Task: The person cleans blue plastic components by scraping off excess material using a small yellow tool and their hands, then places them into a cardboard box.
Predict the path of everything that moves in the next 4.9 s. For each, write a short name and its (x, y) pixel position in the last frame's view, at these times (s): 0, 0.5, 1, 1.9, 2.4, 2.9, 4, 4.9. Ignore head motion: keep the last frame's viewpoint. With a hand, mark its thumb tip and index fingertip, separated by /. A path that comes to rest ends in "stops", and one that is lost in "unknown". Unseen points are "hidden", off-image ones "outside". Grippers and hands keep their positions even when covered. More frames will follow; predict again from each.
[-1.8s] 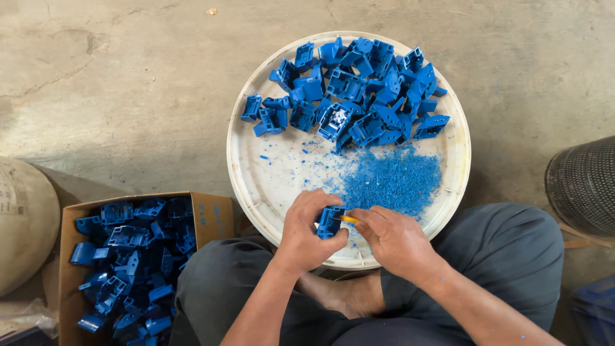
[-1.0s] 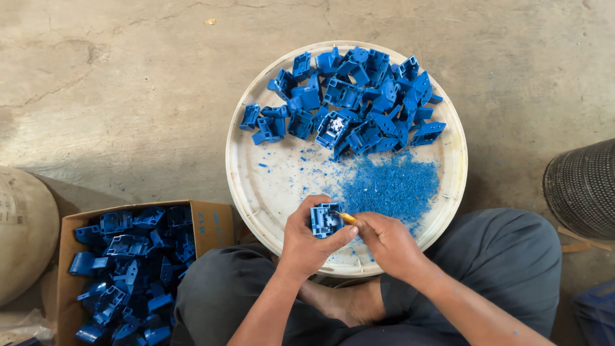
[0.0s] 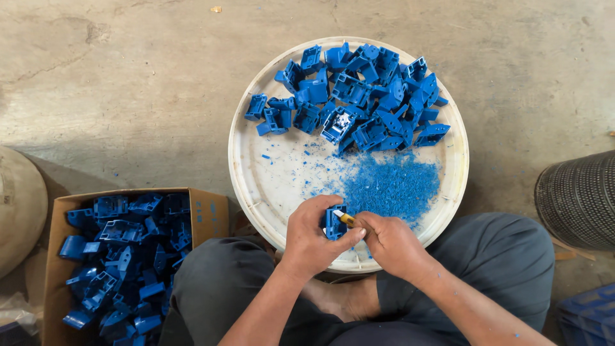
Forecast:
yellow utility knife: (347, 219) (344, 215) (346, 217) (349, 222) (348, 224) (345, 234) stops
blue plastic component: (335, 222) (325, 214) (329, 216) (329, 219) (328, 220) (331, 226) stops
left hand: (359, 232)/(338, 203) (353, 226)/(338, 204) (355, 229)/(337, 202) (351, 235)/(340, 207) (350, 236)/(339, 208) (344, 244)/(343, 216) (347, 249)/(343, 219) (350, 247)/(343, 215)
right hand: (365, 230)/(358, 228) (351, 225)/(349, 235) (355, 226)/(351, 221) (356, 231)/(352, 211) (355, 232)/(350, 218) (354, 235)/(353, 240) (353, 247)/(353, 228) (356, 239)/(352, 231)

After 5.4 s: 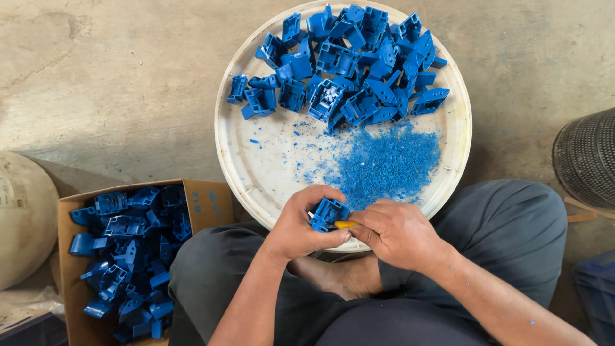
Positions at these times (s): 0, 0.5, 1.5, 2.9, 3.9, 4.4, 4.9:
yellow utility knife: (346, 225) (343, 220) (345, 213) (348, 218) (379, 206) (407, 217) (439, 192)
blue plastic component: (328, 214) (326, 214) (327, 210) (330, 216) (305, 222) (334, 224) (413, 200)
left hand: (345, 238)/(343, 205) (342, 236)/(338, 202) (349, 230)/(337, 197) (347, 240)/(341, 206) (311, 242)/(304, 210) (349, 241)/(328, 197) (431, 222)/(416, 197)
right hand: (352, 231)/(352, 221) (349, 227)/(349, 217) (352, 219)/(352, 216) (354, 222)/(357, 220) (388, 209)/(373, 216) (398, 228)/(389, 215) (427, 197)/(422, 203)

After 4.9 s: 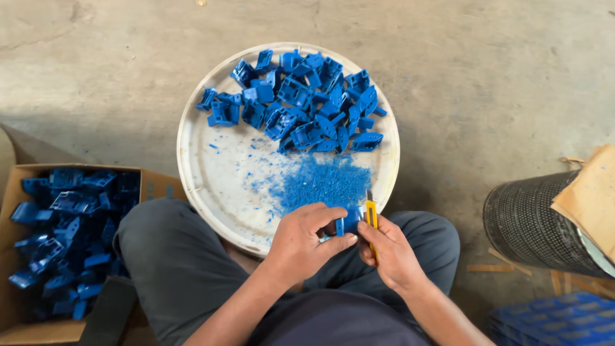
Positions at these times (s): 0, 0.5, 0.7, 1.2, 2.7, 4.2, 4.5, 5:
yellow utility knife: (372, 221) (369, 221) (363, 219) (352, 207) (352, 211) (301, 204) stops
blue plastic component: (347, 222) (345, 221) (343, 230) (324, 230) hidden hidden hidden hidden
blue plastic component: (224, 113) (224, 113) (224, 113) (224, 113) (222, 119) (272, 212) (277, 215) (279, 216)
left hand: (353, 241)/(345, 219) (348, 239)/(344, 221) (336, 223)/(339, 229) (323, 227)/(330, 214) (229, 121)/(212, 123) (274, 182)/(282, 187) (284, 186)/(287, 190) (288, 187)/(292, 190)
right hand: (362, 223)/(357, 228) (363, 221)/(356, 223) (359, 220)/(355, 225) (356, 216)/(348, 228) (344, 219)/(337, 218) (289, 210)/(291, 198) (275, 241)/(293, 206) (277, 241)/(298, 211)

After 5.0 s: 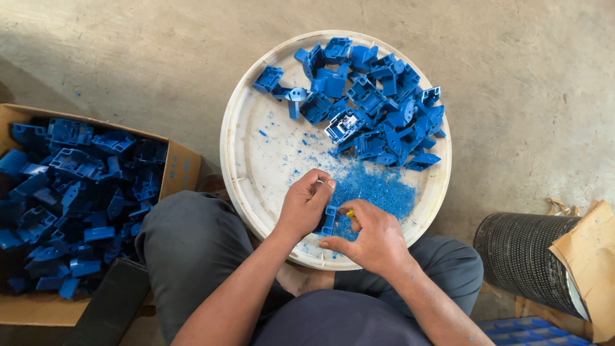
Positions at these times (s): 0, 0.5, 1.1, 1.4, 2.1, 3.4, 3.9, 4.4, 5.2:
yellow utility knife: (351, 214) (348, 216) (343, 230) (343, 234) (356, 211) (355, 217) (356, 215) (353, 217) (352, 211)
left hand: (332, 184)/(332, 187) (335, 186)/(334, 189) (333, 185)/(331, 189) (330, 182)/(327, 188) (327, 185)/(337, 205) (332, 188)/(336, 205) (330, 186)/(334, 206) (333, 188)/(332, 210) (326, 186)/(324, 206)
right hand: (320, 247)/(341, 214) (319, 249)/(344, 220) (315, 241)/(345, 234) (318, 239)/(345, 240) (330, 229)/(355, 217) (329, 228)/(356, 224) (328, 227)/(354, 221) (325, 232)/(354, 221) (328, 226)/(353, 215)

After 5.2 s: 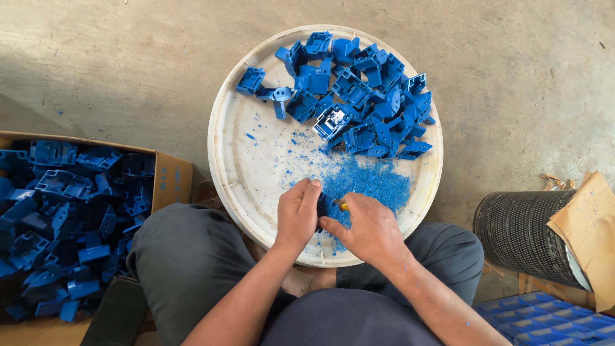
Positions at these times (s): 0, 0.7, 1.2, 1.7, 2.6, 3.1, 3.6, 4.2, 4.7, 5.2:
yellow utility knife: (344, 206) (337, 220) (349, 208) (345, 213) (347, 209) (342, 212) (336, 219) stops
left hand: (315, 183)/(316, 204) (314, 181)/(313, 203) (319, 190)/(319, 190) (323, 201)/(322, 197) (324, 186)/(323, 199) (326, 188)/(324, 201) (324, 184)/(323, 199) stops
right hand: (321, 223)/(345, 210) (319, 223)/(340, 224) (325, 218)/(343, 211) (322, 219)/(344, 220) (317, 239)/(339, 209) (314, 241)/(343, 214) (313, 239)/(339, 219) stops

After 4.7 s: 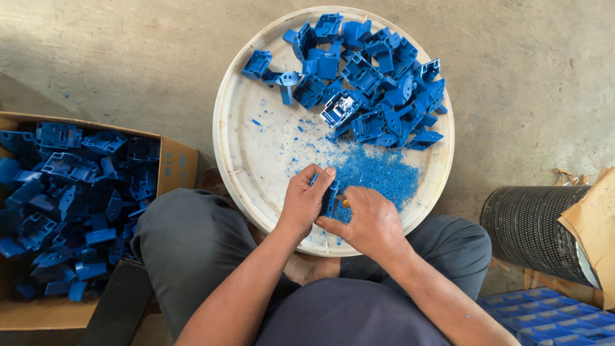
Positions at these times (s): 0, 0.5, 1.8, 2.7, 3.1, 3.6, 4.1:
left hand: (331, 170)/(329, 187) (330, 169)/(330, 186) (308, 165)/(314, 170) (320, 163)/(323, 170) (324, 166)/(323, 179) (315, 159)/(315, 175) (318, 158)/(317, 173)
right hand: (318, 224)/(346, 205) (316, 223)/(344, 206) (325, 206)/(346, 207) (357, 181)/(357, 183) (339, 179)/(349, 182) (333, 216)/(342, 205) (320, 214)/(339, 198)

